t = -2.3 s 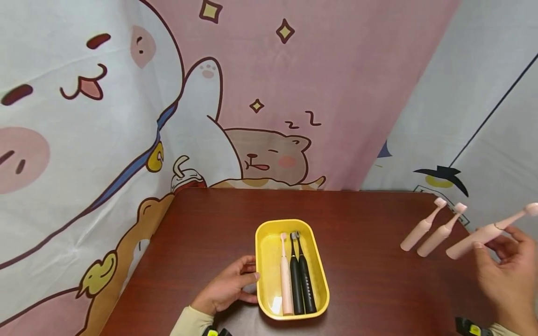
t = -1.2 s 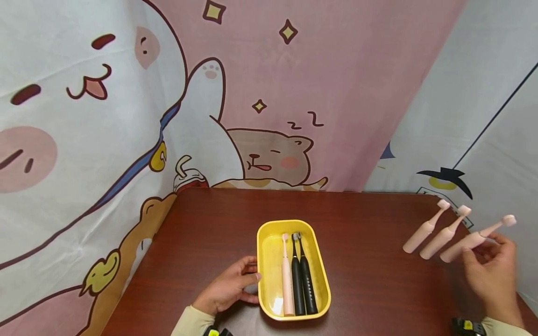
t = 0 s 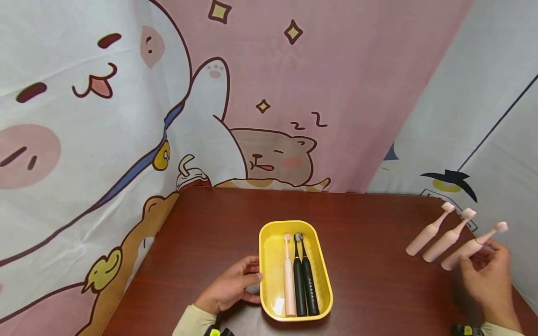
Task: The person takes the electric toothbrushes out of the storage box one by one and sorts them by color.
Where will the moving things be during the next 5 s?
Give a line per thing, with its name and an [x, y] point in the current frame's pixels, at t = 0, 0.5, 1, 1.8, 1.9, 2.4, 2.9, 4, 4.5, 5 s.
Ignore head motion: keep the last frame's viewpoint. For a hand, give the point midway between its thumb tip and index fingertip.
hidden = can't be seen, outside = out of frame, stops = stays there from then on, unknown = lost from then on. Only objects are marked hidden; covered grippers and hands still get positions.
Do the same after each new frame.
pink electric toothbrush: [289, 275] [289, 275] [289, 275] [289, 275] [289, 275] [289, 275] [289, 275] [284, 271] [276, 273] [275, 274]
right hand: [485, 247] [484, 248] [493, 249] [527, 239] [516, 234] [393, 224] [296, 254] [283, 267] [277, 274] [278, 279]

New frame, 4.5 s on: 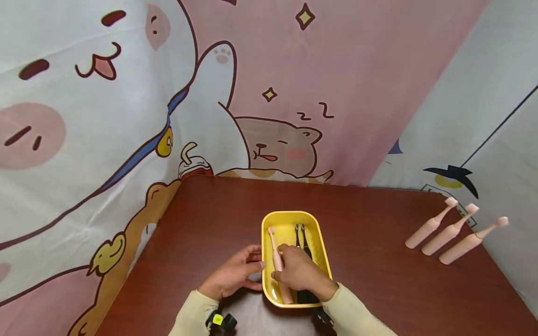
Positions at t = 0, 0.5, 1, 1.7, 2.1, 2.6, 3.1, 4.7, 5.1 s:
pink electric toothbrush: [278, 263] [277, 264] [277, 264] [286, 256] [296, 245] [314, 233] [381, 230] hidden hidden
right hand: [279, 264] [280, 269] [280, 264] [291, 253] [302, 244] [320, 236] [384, 235] unknown

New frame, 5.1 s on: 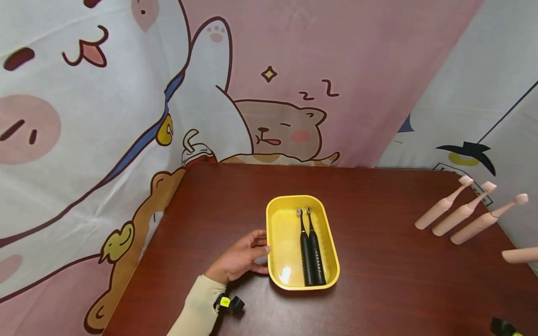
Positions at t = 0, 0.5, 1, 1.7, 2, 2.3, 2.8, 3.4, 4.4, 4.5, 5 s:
pink electric toothbrush: hidden hidden [523, 239] [518, 238] [519, 240] [517, 239] [515, 237] [514, 238] [509, 239] stops

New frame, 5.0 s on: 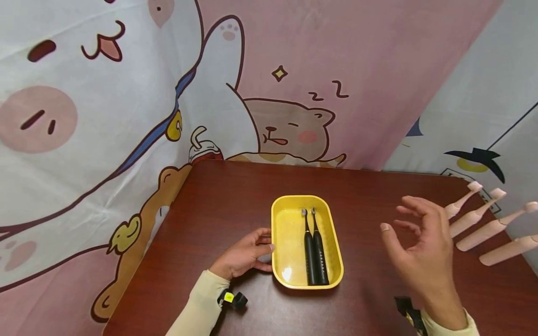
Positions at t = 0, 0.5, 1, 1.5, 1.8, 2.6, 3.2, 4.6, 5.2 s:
black electric toothbrush: [309, 247] [309, 247] [309, 247] [308, 246] [307, 246] [296, 246] [292, 245] [376, 218] [414, 217]
right hand: [402, 213] [326, 221] [306, 233] [306, 240] [308, 243] [300, 248] [296, 245] [385, 218] [425, 221]

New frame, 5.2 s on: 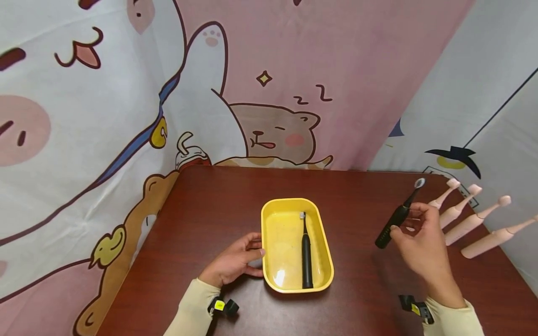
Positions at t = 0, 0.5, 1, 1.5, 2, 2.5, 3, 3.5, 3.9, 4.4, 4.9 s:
black electric toothbrush: [398, 216] [429, 220] [444, 228] [441, 231] [439, 232] stops
right hand: [409, 219] [438, 222] [455, 230] [450, 234] [448, 235] [448, 235] [451, 234] [467, 232] [460, 223] [404, 218] [350, 216]

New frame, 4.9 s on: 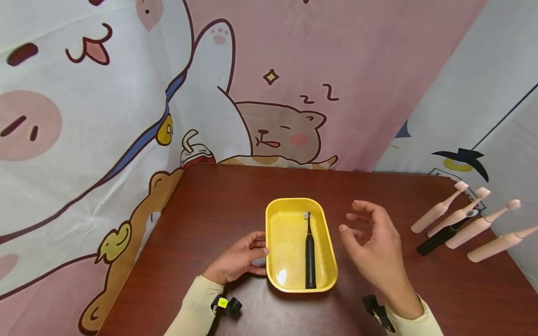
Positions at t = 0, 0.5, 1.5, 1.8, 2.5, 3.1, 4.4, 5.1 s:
black electric toothbrush with white markings: [310, 250] [310, 250] [301, 249] [299, 248] [293, 249] [292, 248] [346, 218] [409, 220]
right hand: [355, 217] [318, 226] [305, 247] [303, 250] [301, 249] [298, 250] [352, 223] [416, 226]

